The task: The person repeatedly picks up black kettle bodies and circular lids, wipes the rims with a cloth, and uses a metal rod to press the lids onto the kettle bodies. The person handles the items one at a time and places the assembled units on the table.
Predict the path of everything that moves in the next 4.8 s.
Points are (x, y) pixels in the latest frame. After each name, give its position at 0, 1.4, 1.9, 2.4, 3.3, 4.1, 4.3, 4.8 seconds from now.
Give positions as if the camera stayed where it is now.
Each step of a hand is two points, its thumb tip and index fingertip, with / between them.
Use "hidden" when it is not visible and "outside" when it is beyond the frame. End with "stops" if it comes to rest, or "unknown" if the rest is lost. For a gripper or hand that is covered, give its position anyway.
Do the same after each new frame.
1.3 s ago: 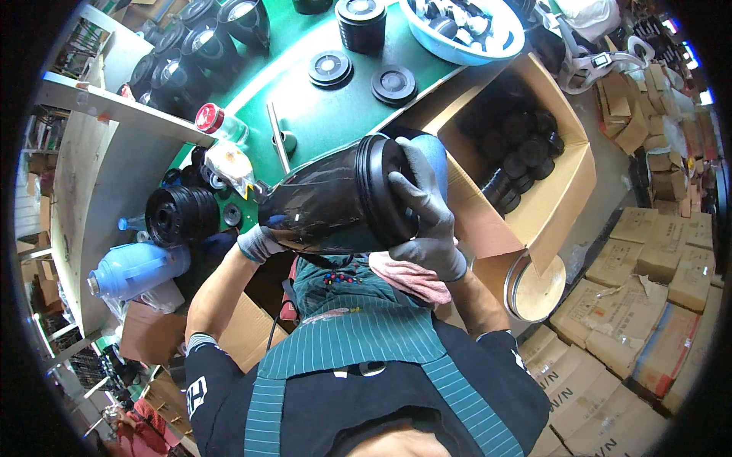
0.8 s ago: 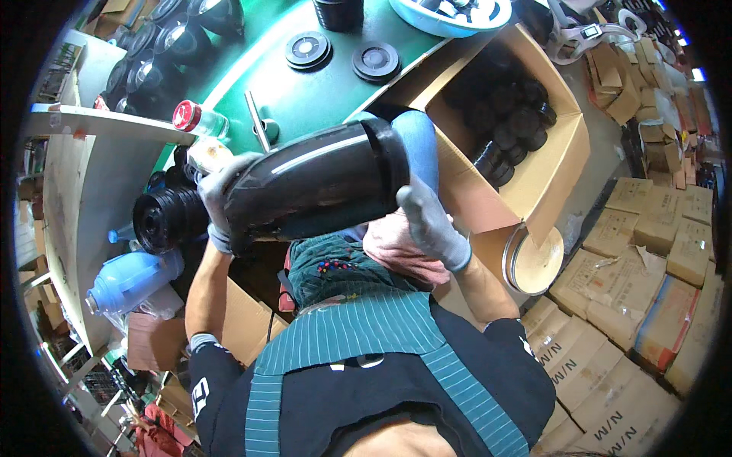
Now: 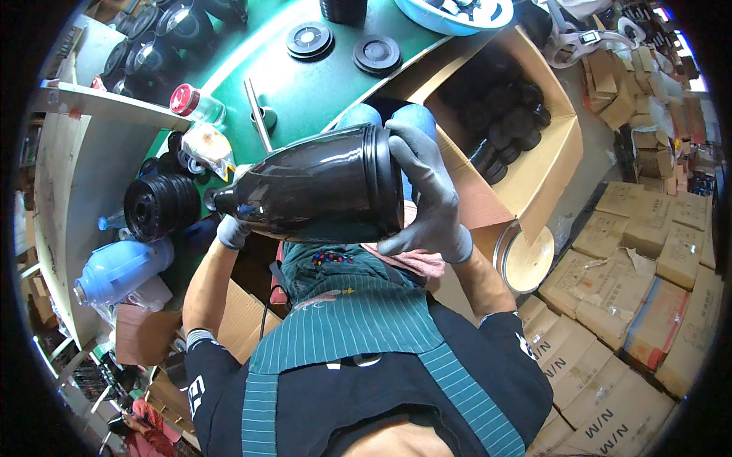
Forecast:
black kettle body: (307, 186) (320, 184) (334, 192) (350, 200) (336, 185) (421, 172) (428, 180) (359, 239)
black circular lid: (389, 183) (396, 164) (411, 170) (429, 184) (432, 178) (395, 188) (387, 190) (367, 195)
metal T-handle rod tool: (260, 115) (260, 115) (260, 115) (260, 115) (260, 115) (260, 115) (260, 115) (287, 97)
left hand: (268, 182)/(274, 171) (270, 181)/(269, 157) (283, 180)/(282, 161) (292, 193)/(289, 158) (287, 182)/(287, 161) (392, 200)/(396, 135) (359, 179)/(359, 139) (279, 117)/(277, 102)
right hand: (370, 259)/(387, 139) (399, 164)/(383, 121) (418, 160)/(394, 110) (422, 167)/(398, 134) (449, 184)/(434, 140) (443, 170)/(446, 137) (467, 161)/(456, 145) (392, 192)/(382, 135)

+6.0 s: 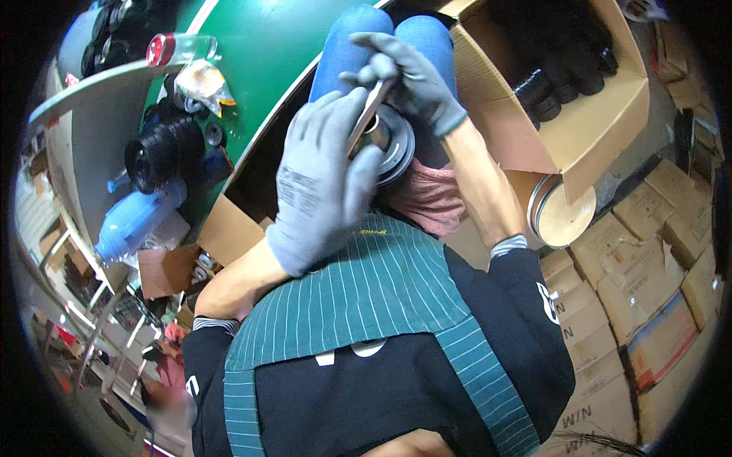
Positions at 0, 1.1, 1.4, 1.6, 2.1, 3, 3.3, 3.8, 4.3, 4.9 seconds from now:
black kettle body: (383, 183) (383, 183) (383, 183) (383, 183) (383, 183) (383, 183) (383, 183) (372, 183) (384, 97) outside
black circular lid: (391, 146) (391, 146) (391, 146) (391, 146) (391, 146) (391, 146) (391, 146) (371, 151) (460, 56) hidden
metal T-handle rod tool: (368, 117) (382, 143) (359, 107) (351, 164) (349, 147) (347, 124) (357, 121) (256, 49) (237, 48) (237, 48)
left hand: (372, 151)/(362, 94) (494, 101)/(466, 123) (485, 61)/(500, 61) outside (405, 140)/(370, 142) (351, 139)/(322, 121) (347, 133)/(333, 104) (263, 63)/(258, 79) (290, 158)/(232, 125) unknown
right hand: (386, 40)/(350, 40) (335, 262)/(343, 242) (281, 193)/(284, 185) (420, 16)/(320, 20) outside/(334, 1) (364, 96)/(373, 90) (380, 106)/(398, 104) (361, 212)/(385, 137) (444, 108)/(428, 66) outside/(344, 4)

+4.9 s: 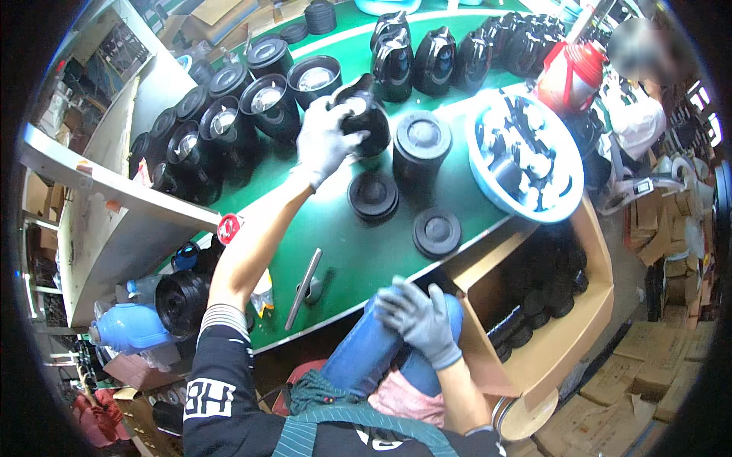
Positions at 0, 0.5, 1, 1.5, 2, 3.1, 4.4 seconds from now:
black kettle body: (361, 120) (386, 85) stops
black kettle body: (315, 86) (315, 86) (333, 121) (335, 312) (291, 315) (314, 333) (362, 376)
black circular lid: (373, 195) (373, 195) (373, 195) (373, 195) (373, 195) (370, 368) (419, 402)
left hand: (363, 135)/(352, 108) (381, 80)/(363, 55) (314, 149)/(317, 131) (247, 319)/(244, 296) (286, 328)/(286, 305) (298, 333)/(308, 319) (309, 386)/(319, 371)
right hand: (434, 284)/(394, 277) (448, 302)/(408, 294) (378, 303)/(376, 265) (357, 371)/(366, 364) (334, 313)/(330, 282) (351, 409)/(363, 350) (419, 381)/(396, 354)

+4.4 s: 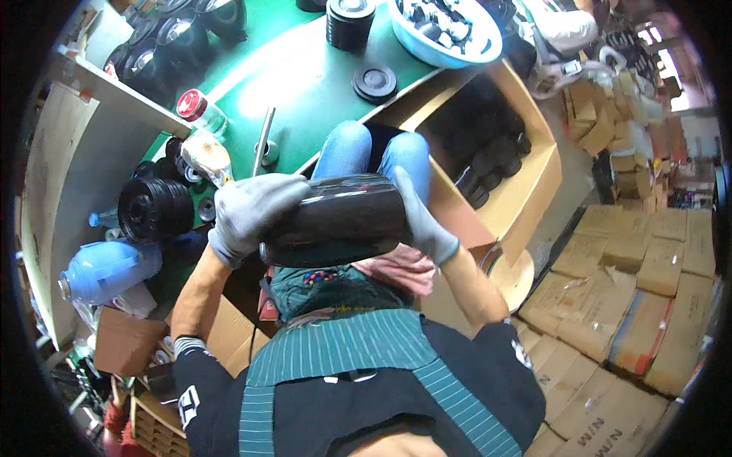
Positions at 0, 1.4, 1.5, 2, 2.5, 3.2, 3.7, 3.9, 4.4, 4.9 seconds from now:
metal T-handle rod tool: (264, 144) (380, 190) (381, 195) (356, 200) (388, 197) (370, 202) (358, 204) (354, 205) (373, 195) (254, 134)
black kettle body: (337, 221) (355, 249) stops
black circular lid: (403, 211) (366, 224) (366, 224) (366, 224) (366, 224) (366, 224) (366, 224) (366, 224) (366, 224) (364, 216)
left hand: (287, 205)/(295, 178) (361, 202)/(375, 176) (366, 215)/(371, 177) (342, 168)/(341, 142) (440, 175)/(459, 167) (377, 208)/(368, 209) (374, 198)/(357, 204) (362, 190)/(360, 183) (381, 160)/(387, 169) (261, 149)/(244, 131)
right hand: (395, 175)/(365, 173) (426, 161)/(403, 153) (402, 155)/(385, 150) (396, 181)/(377, 176) (321, 278)/(321, 264) (380, 135)/(349, 130) (353, 184)/(357, 182) (365, 195)/(378, 202) (378, 198)/(403, 209) (367, 254)/(380, 200)

